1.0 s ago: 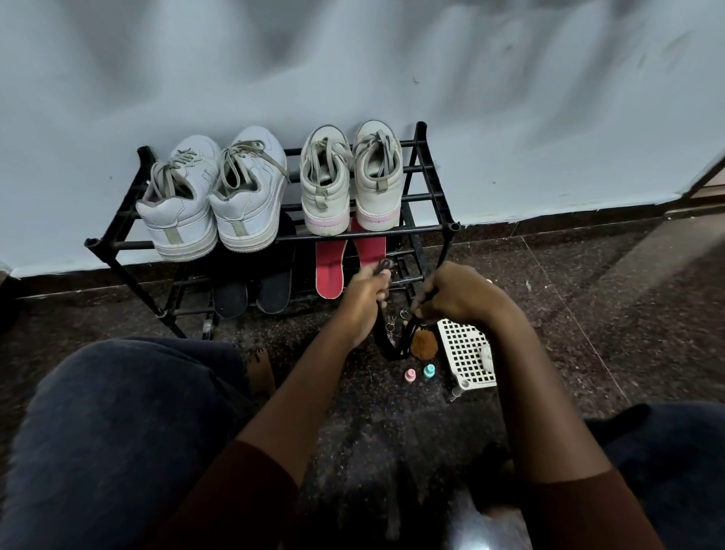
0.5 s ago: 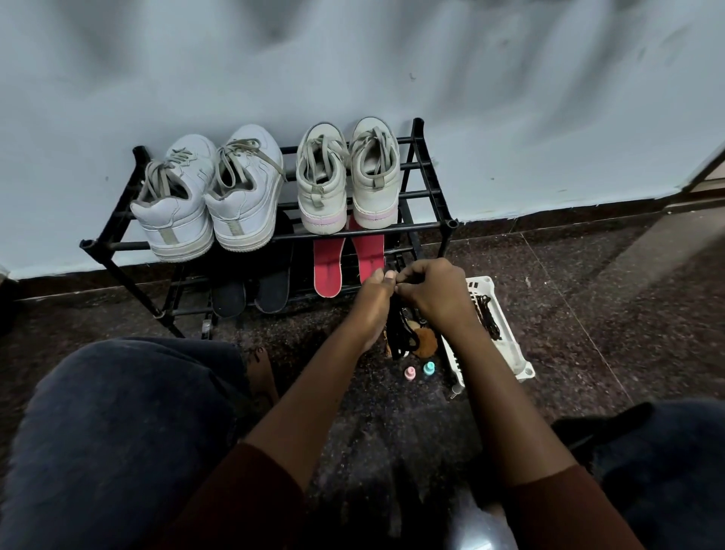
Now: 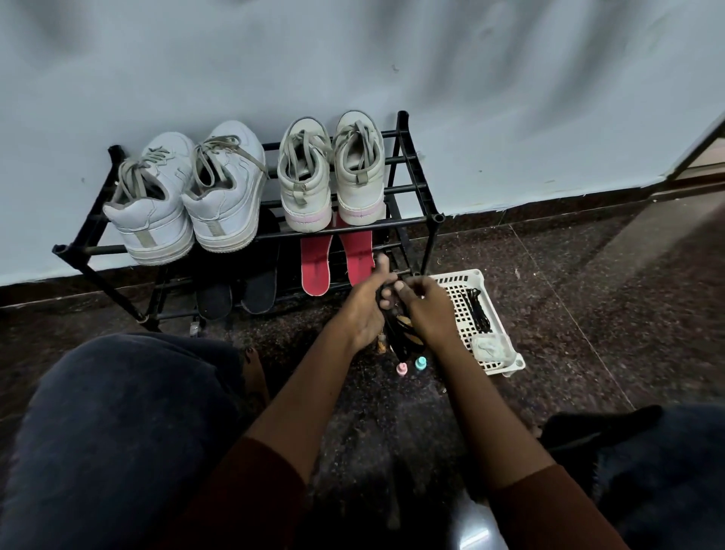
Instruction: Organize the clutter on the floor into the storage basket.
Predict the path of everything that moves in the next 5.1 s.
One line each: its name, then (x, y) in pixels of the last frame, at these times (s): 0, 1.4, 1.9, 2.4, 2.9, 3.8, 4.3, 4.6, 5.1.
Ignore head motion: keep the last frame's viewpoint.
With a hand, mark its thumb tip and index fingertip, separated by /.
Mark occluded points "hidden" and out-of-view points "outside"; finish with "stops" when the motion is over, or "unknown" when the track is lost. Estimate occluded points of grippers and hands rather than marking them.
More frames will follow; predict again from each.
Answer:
black shoelace bundle: (398, 329) (473, 299) (470, 304) stops
small pink bottle: (402, 369) (402, 369) (402, 369) (402, 369) (423, 329) (440, 334) (447, 336) stops
small teal bottle: (420, 363) (420, 363) (420, 363) (421, 362) (437, 353) (467, 335) stops
small cream bottle: hidden hidden hidden (396, 344) (396, 344) (395, 344) (394, 344) (426, 339) (458, 353)
left hand: (383, 258)/(399, 281) (470, 297)/(458, 292) (450, 315)/(451, 309) (401, 377)/(395, 360) (413, 356)/(410, 354) (428, 345)/(421, 331) (377, 358)/(374, 344) (408, 350)/(405, 336) (413, 359)/(414, 352)
right hand: (399, 283)/(399, 288) (475, 320)/(480, 309) (467, 322)/(467, 317) (418, 363)/(418, 357) (418, 360)/(420, 355) (437, 342)/(440, 337) (395, 346)/(395, 341) (425, 340)/(430, 336) (462, 354)/(464, 353)

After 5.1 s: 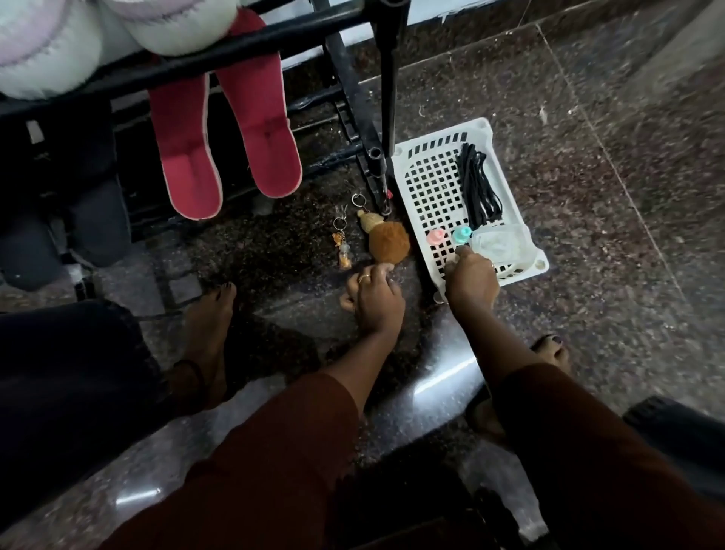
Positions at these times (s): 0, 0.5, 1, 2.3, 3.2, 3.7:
brown pom-pom keychain: (387, 240) (366, 220) (395, 230) (384, 280) (467, 186) (450, 198)
tiny glass bottle keychain: (343, 252) (343, 248) (348, 258) (364, 245) (431, 200) (428, 210)
left hand: (388, 280)/(389, 266) (326, 241)/(326, 237) (321, 218)/(327, 225) (399, 244)/(389, 236) (423, 168)/(438, 165) (433, 181)/(437, 179)
right hand: (459, 261)/(461, 257) (369, 238)/(366, 231) (348, 210)/(351, 205) (417, 197)/(418, 211) (456, 161)/(454, 144) (446, 169)/(447, 142)

